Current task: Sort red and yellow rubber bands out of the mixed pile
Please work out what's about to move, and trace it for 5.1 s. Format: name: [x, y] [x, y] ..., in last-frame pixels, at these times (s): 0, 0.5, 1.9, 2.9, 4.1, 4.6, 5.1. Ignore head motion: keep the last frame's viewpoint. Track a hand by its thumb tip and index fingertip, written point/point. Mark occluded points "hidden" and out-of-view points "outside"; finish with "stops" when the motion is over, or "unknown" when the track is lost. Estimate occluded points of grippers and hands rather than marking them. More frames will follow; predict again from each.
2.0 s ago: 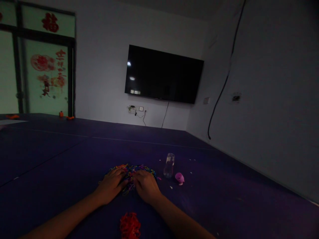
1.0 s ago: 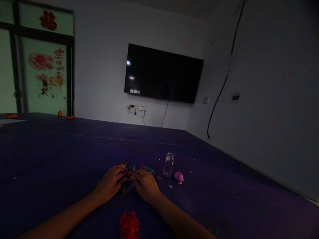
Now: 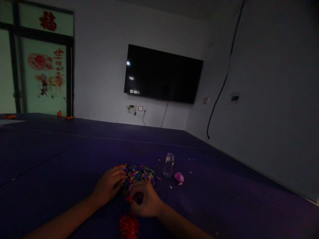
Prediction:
left hand: [125, 180]/[129, 179] [127, 185]/[132, 178] [126, 187]/[133, 178] [126, 187]/[133, 188] [125, 188]/[127, 190] [115, 171]/[119, 168] [116, 171]/[119, 169]
right hand: [131, 202]/[130, 205] [125, 206]/[136, 214] [135, 184]/[130, 183] [133, 186]/[131, 192] [136, 181]/[131, 184] [131, 205]/[127, 209] [138, 188]/[130, 190]

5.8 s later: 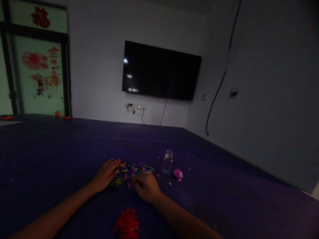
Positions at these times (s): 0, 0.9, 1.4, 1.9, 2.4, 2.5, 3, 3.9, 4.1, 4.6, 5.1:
red rubber band: hidden [117, 166] [116, 166] [115, 168] [131, 210] hidden hidden hidden hidden hidden hidden
left hand: [118, 169]/[121, 162] [116, 167]/[119, 171] [117, 169]/[117, 171] [117, 169]/[117, 172] [137, 205]/[129, 212] [136, 199]/[130, 213] [134, 193]/[129, 201] [118, 171]/[123, 168] [116, 167]/[121, 169] [113, 163]/[116, 167] [114, 169]/[116, 170]

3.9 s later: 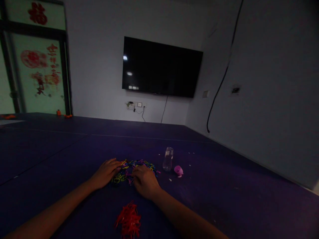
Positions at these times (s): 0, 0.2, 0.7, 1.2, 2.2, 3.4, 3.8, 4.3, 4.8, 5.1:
red rubber band: hidden hidden hidden hidden hidden [119, 163] [121, 166] [120, 166] [121, 167] [130, 194]
left hand: [120, 168]/[124, 165] [118, 165]/[122, 166] [115, 160]/[117, 165] [115, 166]/[118, 167] [116, 167]/[119, 171] [117, 166]/[122, 169] [118, 170]/[123, 173] [118, 168]/[122, 172] [121, 169]/[123, 170] [133, 185]/[129, 194]

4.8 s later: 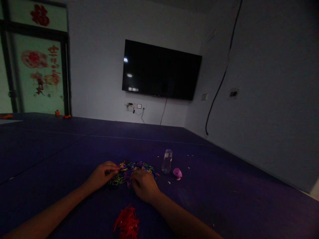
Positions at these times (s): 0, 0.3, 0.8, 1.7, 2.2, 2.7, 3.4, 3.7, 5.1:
red rubber band: [120, 169] [128, 197] hidden hidden hidden hidden hidden hidden hidden
left hand: [119, 171]/[121, 173] [131, 188]/[127, 197] [117, 165]/[121, 172] [124, 167]/[128, 165] [124, 166]/[128, 166] [123, 164]/[127, 164] [121, 167]/[123, 168] stops
right hand: [135, 182]/[129, 182] [135, 180]/[130, 181] [127, 193]/[125, 185] [140, 168]/[134, 164] [134, 167]/[131, 169] [136, 166]/[132, 166] [132, 171]/[131, 172] [131, 171]/[132, 171] [127, 174]/[128, 177]

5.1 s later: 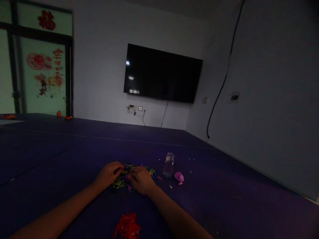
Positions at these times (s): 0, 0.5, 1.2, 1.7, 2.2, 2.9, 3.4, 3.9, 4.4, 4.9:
bunch of red rubber bands: [128, 226] [128, 226] [128, 226] [128, 226] [130, 230] [127, 233] stops
left hand: [121, 169]/[124, 171] [122, 171]/[122, 173] [124, 170]/[126, 173] [126, 171]/[127, 172] [126, 217]/[126, 226] [123, 217]/[119, 225] [122, 214]/[125, 221] [120, 216]/[122, 223] [124, 203]/[122, 219] [123, 204]/[125, 217]
right hand: [128, 178]/[129, 181] [128, 177]/[127, 177] [126, 178]/[125, 176] [148, 163]/[147, 176] [135, 208]/[128, 203] [133, 219]/[128, 222] [134, 220]/[129, 223] [133, 220]/[130, 225] [134, 215]/[127, 218] [134, 211]/[130, 218]

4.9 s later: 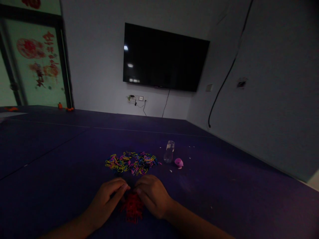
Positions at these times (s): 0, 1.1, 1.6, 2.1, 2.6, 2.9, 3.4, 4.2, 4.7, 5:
left hand: [127, 185]/[130, 196] [130, 186]/[137, 190] [131, 188]/[136, 196] [131, 188]/[137, 195] [135, 222]/[137, 186] [134, 235]/[141, 189] [136, 237]/[141, 193] [130, 234]/[138, 194] [120, 193]/[134, 185] [123, 189]/[134, 185]
right hand: [138, 191]/[134, 196] [142, 188]/[141, 197] [140, 196]/[137, 203] [141, 198]/[138, 204] [144, 187]/[142, 196] [142, 188]/[139, 196] [137, 229]/[144, 207] [138, 194]/[143, 206] [139, 184]/[136, 202] [141, 181]/[135, 197]

